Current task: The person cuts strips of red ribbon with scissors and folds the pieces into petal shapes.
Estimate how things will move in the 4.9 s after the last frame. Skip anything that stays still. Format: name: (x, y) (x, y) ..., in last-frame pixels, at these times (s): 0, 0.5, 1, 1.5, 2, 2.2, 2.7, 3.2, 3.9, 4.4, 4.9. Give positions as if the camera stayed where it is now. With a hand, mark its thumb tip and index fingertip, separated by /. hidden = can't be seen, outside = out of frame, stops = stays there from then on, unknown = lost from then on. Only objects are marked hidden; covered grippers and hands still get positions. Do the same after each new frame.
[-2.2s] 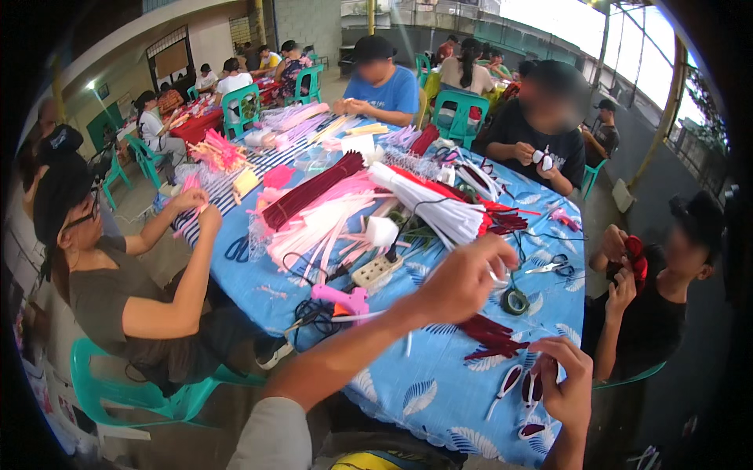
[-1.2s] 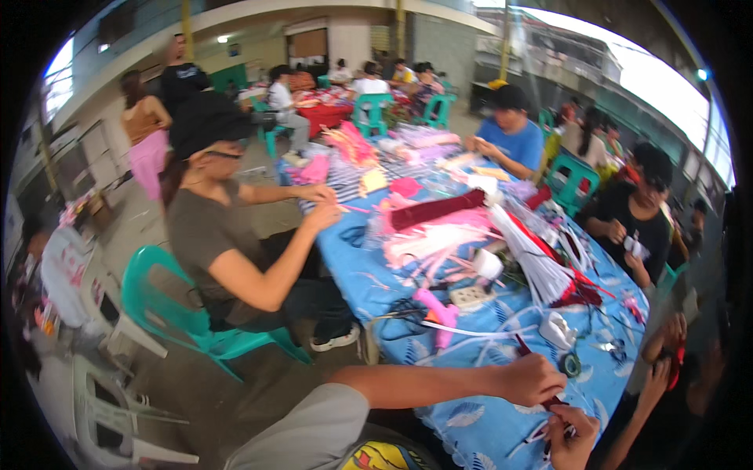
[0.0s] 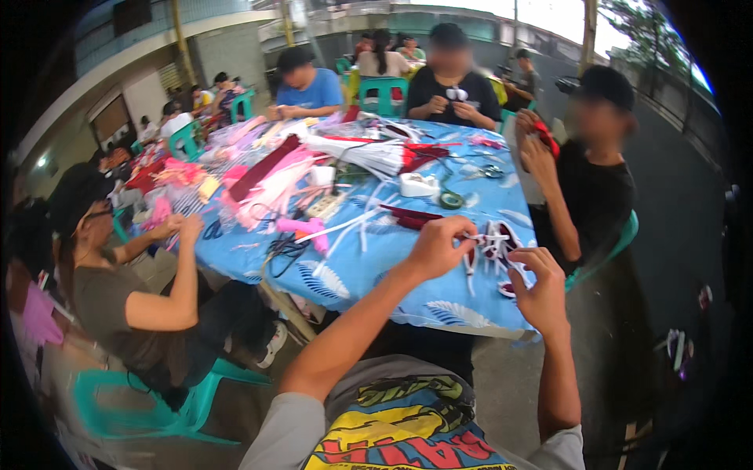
dark red fuzzy strip: hidden hidden hidden hidden hidden hidden hidden (445, 231) (414, 246) (400, 275) (411, 308)
left hand: (474, 242)/(473, 234) (476, 249)/(477, 235) (473, 256)/(475, 245) (461, 253)/(465, 246) (465, 274)/(466, 260) (472, 278)/(475, 263) (434, 244)/(431, 238) (431, 228)/(429, 226) (392, 239)/(390, 234) (406, 278)/(409, 273) (399, 301)/(399, 301)
right hand: (518, 273)/(518, 261) (507, 234)/(505, 228) (499, 253)/(497, 245) (509, 253)/(509, 247) (516, 255)/(517, 248) (519, 282)/(524, 272) (512, 286)/(513, 275) (494, 247)/(495, 241) (444, 241)/(443, 237) (422, 288)/(422, 287) (431, 317)/(436, 312)

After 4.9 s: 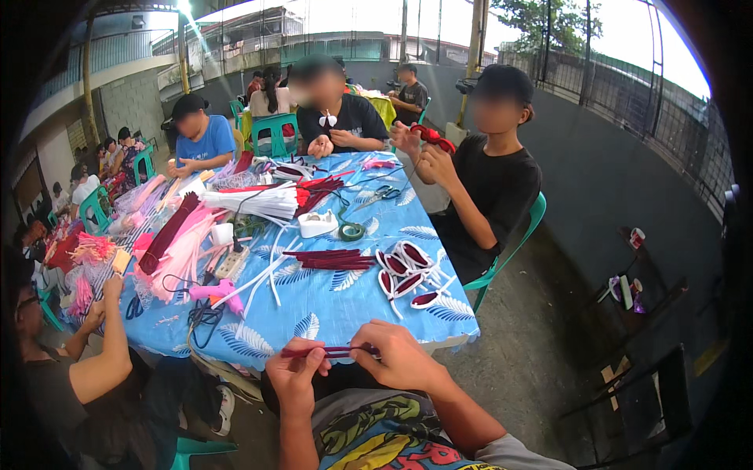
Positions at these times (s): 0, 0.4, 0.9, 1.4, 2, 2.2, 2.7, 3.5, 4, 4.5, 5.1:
blue-handled scissors: (381, 193) (381, 193) (381, 193) (381, 193) (381, 193) (381, 193) (375, 203) (382, 214) (389, 194) (358, 390) (345, 386)
dark red fuzzy strip: (333, 351) (344, 350) (358, 360) (338, 356) (322, 355) (321, 348) (317, 368) (288, 355) (282, 344) (302, 349) (313, 351)
left hand: (318, 348)/(320, 348) (314, 361)/(313, 361) (331, 375)/(325, 372) (342, 363)/(341, 363) (323, 359)/(330, 355) (321, 357)/(329, 357) (313, 372)/(318, 358) (286, 361)/(294, 349) (282, 355)/(292, 344) (302, 355)/(315, 355) (314, 356)/(327, 358)
right hand: (355, 354)/(358, 348) (378, 341)/(378, 336) (391, 340)/(387, 336) (356, 339)/(346, 337) (336, 348)/(322, 342) (342, 290)/(335, 288) (386, 195)/(385, 195) (395, 223)/(395, 218) (400, 206)/(387, 191) (378, 430)/(345, 392) (356, 417)/(334, 392)

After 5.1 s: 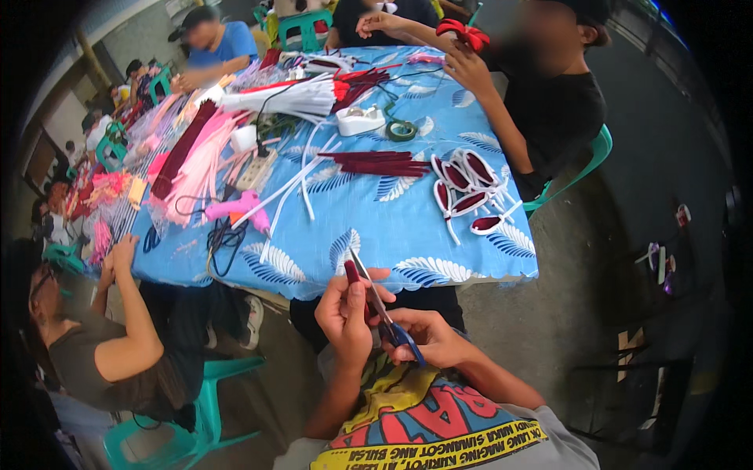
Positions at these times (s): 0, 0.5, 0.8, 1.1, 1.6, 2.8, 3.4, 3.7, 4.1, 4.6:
blue-handled scissors: (386, 317) (401, 344) (409, 317) (420, 315) (503, 287) (466, 311) (446, 325) (474, 314) (463, 322) (450, 345)
dark red fuzzy strip: (353, 275) (370, 273) (392, 279) (396, 272) (410, 245) (375, 230) stops
dark red fuzzy strip: hidden hidden hidden hidden hidden (383, 193) (415, 262) (437, 271) (440, 284) (420, 297)
left hand: (354, 282)/(368, 283) (368, 286)/(372, 274) (387, 287)/(389, 279) (388, 281)/(391, 272) (395, 256)/(399, 245) (358, 236)/(351, 235) (391, 287)/(389, 286) (414, 294)/(416, 286) (421, 290)/(427, 281) (398, 299)/(404, 296)
right hand: (395, 358)/(372, 322) (433, 384)/(389, 336) (448, 356)/(390, 312) (429, 338)/(404, 312) (532, 325)/(455, 285) (490, 367)/(413, 308) (481, 377)/(402, 314) (495, 372)/(419, 293) (491, 380)/(416, 307) (453, 397)/(401, 326)

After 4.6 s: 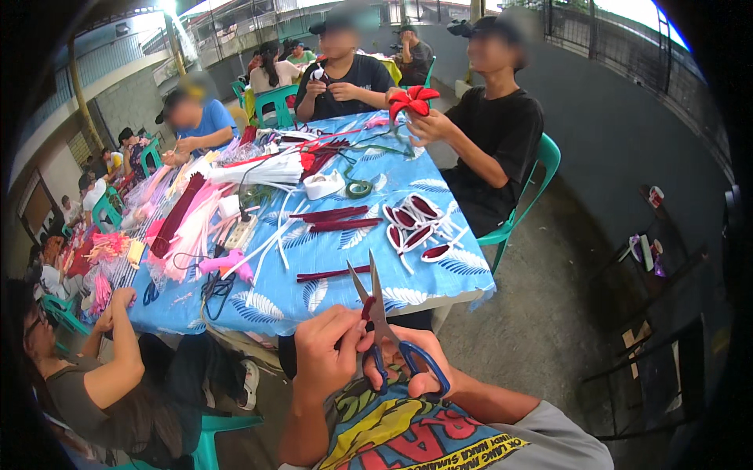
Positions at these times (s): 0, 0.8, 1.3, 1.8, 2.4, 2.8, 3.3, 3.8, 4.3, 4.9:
blue-handled scissors: (382, 333) (455, 300) (435, 307) (435, 313) (388, 332) (386, 346) (387, 323) (455, 274) (411, 210) (392, 183)
dark red fuzzy strip: (367, 310) (329, 260) stops
dark red fuzzy strip: hidden hidden (352, 225) (368, 214) (349, 294) (343, 286) (372, 306) (348, 258) (336, 236) (327, 229)
left hand: (358, 322)/(362, 319) (352, 259)/(351, 246) (340, 225)/(339, 225) (360, 226)/(354, 220) (341, 306)/(340, 301) (337, 306)/(336, 301) (363, 323)/(362, 321) (331, 278)/(334, 274) (321, 244)/(323, 243) (322, 234)/(322, 227)
right hand: (411, 395)/(362, 344) (444, 334)/(437, 309) (429, 342)/(424, 312) (448, 358)/(407, 320) (417, 392)/(365, 341) (408, 396)/(364, 353) (417, 369)/(366, 336) (439, 297)/(437, 278) (421, 231)/(418, 208) (398, 197)/(402, 183)

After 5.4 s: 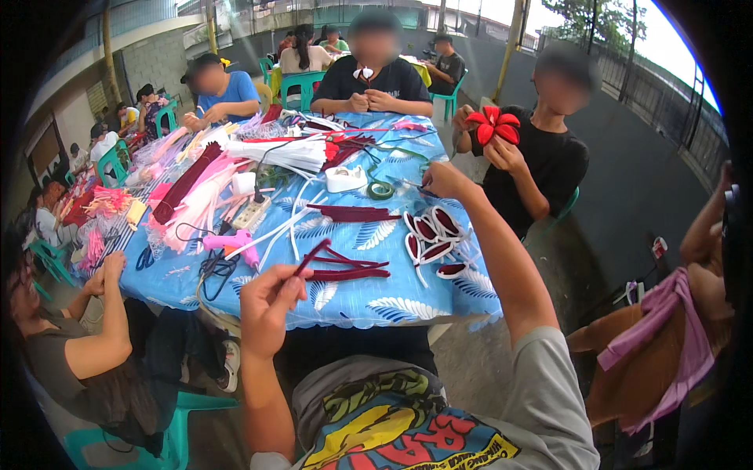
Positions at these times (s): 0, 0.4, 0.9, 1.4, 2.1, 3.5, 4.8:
dark red fuzzy strip: (309, 258) (335, 284) (362, 303) (339, 317) (319, 328) (341, 336) (339, 357)
left hand: (298, 278)/(308, 271) (322, 307)/(329, 298) (342, 321)/(345, 325) (318, 307)/(334, 306) (298, 309)/(312, 315) (318, 318)/(329, 321) (337, 359)/(321, 347)
right hand: (422, 193)/(424, 185) (432, 186)/(431, 183) (391, 305)/(384, 291) (355, 335)/(354, 328) (346, 335)/(345, 336) (356, 352)/(358, 351) (357, 368)/(356, 368)

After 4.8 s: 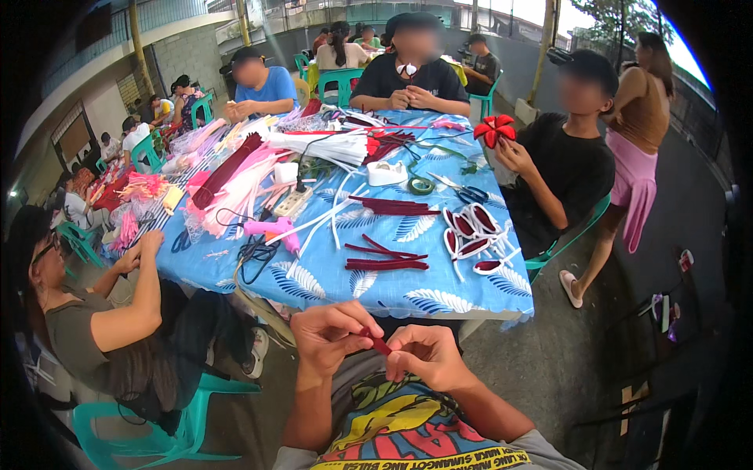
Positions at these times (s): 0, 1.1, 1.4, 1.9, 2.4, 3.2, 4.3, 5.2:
dark red fuzzy strip: (376, 342) (377, 337) (384, 335) (481, 265) (407, 282) stops
dark red fuzzy strip: hidden hidden hidden hidden (377, 230) (408, 313) (397, 328) (383, 351)
left hand: (374, 343)/(360, 331) (362, 322)/(359, 315) (367, 314)/(365, 313) (385, 257)/(390, 245) (371, 235)/(379, 226) (385, 310)/(399, 308) (385, 323)/(382, 329) (384, 348)/(367, 344)
right hand: (391, 356)/(389, 356) (394, 352)/(399, 352) (399, 348)/(407, 348) (448, 280)/(448, 274) (450, 346)/(452, 333) (431, 323)/(432, 320) (405, 340)/(403, 339) (395, 362)/(393, 362)

